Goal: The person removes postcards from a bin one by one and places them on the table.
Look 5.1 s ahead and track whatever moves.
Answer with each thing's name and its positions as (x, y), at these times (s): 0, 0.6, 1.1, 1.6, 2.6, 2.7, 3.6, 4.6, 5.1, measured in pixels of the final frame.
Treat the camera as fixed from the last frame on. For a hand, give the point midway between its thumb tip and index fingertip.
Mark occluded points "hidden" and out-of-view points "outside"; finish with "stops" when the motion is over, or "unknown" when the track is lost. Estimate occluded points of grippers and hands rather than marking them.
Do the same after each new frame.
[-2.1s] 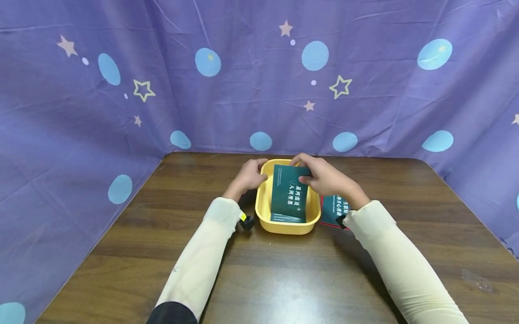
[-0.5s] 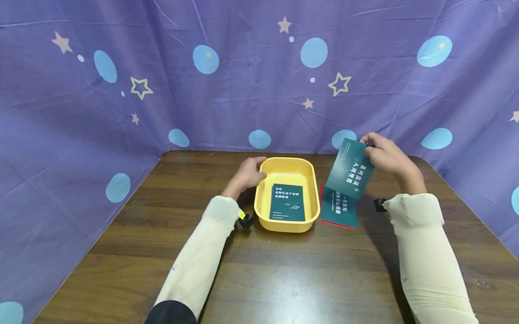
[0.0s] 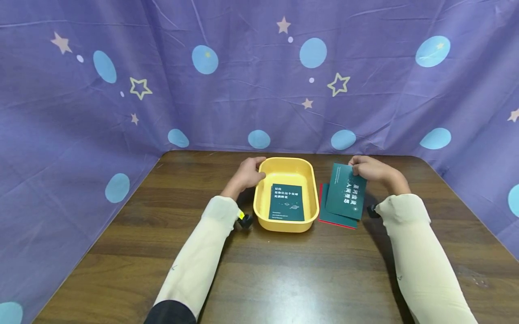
green postcard with two lines of white text: (346, 191) (336, 201) (330, 203) (336, 204) stops
right hand: (347, 171) (332, 186) (331, 191) (333, 198) (306, 162) (298, 162) (278, 190) (279, 199) (279, 199)

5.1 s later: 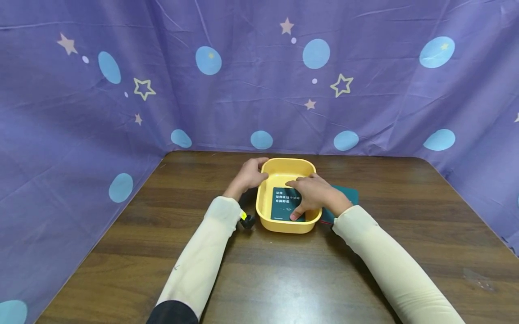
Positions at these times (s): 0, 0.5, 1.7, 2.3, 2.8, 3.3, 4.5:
green postcard with planet drawing: (288, 204) (288, 203) (290, 197) (304, 179) (331, 165) (349, 174) (342, 204)
right hand: (282, 200) (283, 199) (286, 178) (305, 155) (338, 140) (354, 152) (334, 191)

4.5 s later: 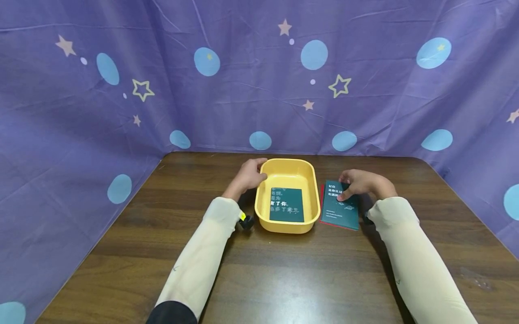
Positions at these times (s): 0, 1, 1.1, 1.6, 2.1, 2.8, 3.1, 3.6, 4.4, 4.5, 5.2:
green postcard with large outlined characters: (286, 204) (286, 204) (286, 204) (286, 204) (286, 204) (286, 204) (286, 205) (286, 204) (285, 201) (285, 201) (286, 193)
right hand: (332, 190) (324, 179) (322, 174) (304, 164) (282, 177) (278, 194) (279, 199) (278, 199) (278, 196) (278, 195) (283, 172)

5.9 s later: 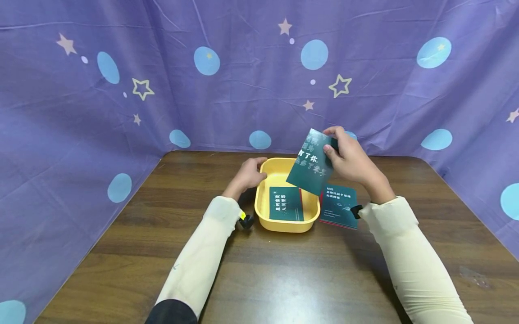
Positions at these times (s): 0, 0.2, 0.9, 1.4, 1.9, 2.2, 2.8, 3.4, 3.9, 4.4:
green postcard with large outlined characters: (313, 162) (325, 159) (349, 178) (343, 196) (340, 201) (340, 203) stops
right hand: (318, 140) (332, 135) (349, 156) (339, 178) (333, 186) (332, 189) (329, 192) (322, 174) (300, 160) (282, 175)

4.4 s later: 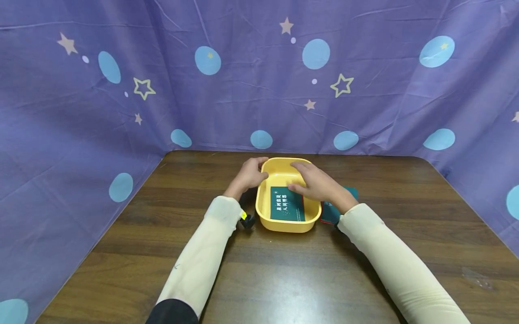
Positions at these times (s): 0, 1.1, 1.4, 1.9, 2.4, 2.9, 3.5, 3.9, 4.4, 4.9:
green postcard with two lines of white text: (287, 203) (287, 204) (287, 203) (286, 198) (290, 188) (300, 169) (329, 156) (341, 164) (342, 187) (338, 198)
right hand: (284, 175) (281, 198) (282, 198) (283, 189) (290, 169) (308, 148) (340, 136) (350, 143) (346, 167) (339, 179)

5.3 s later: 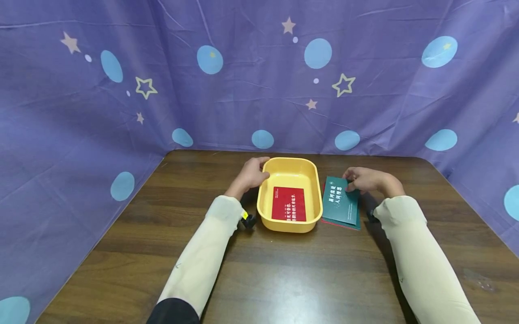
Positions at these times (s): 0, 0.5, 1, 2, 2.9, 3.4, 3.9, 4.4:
green postcard with two lines of white text: (341, 201) (341, 204) (339, 212) stops
red postcard with white text: (289, 204) (289, 204) (289, 204) (289, 204) (291, 205) (290, 202) (290, 198) (304, 170)
right hand: (338, 184) (339, 192) (336, 184) (286, 174) (282, 199) (282, 196) (284, 179) (306, 149)

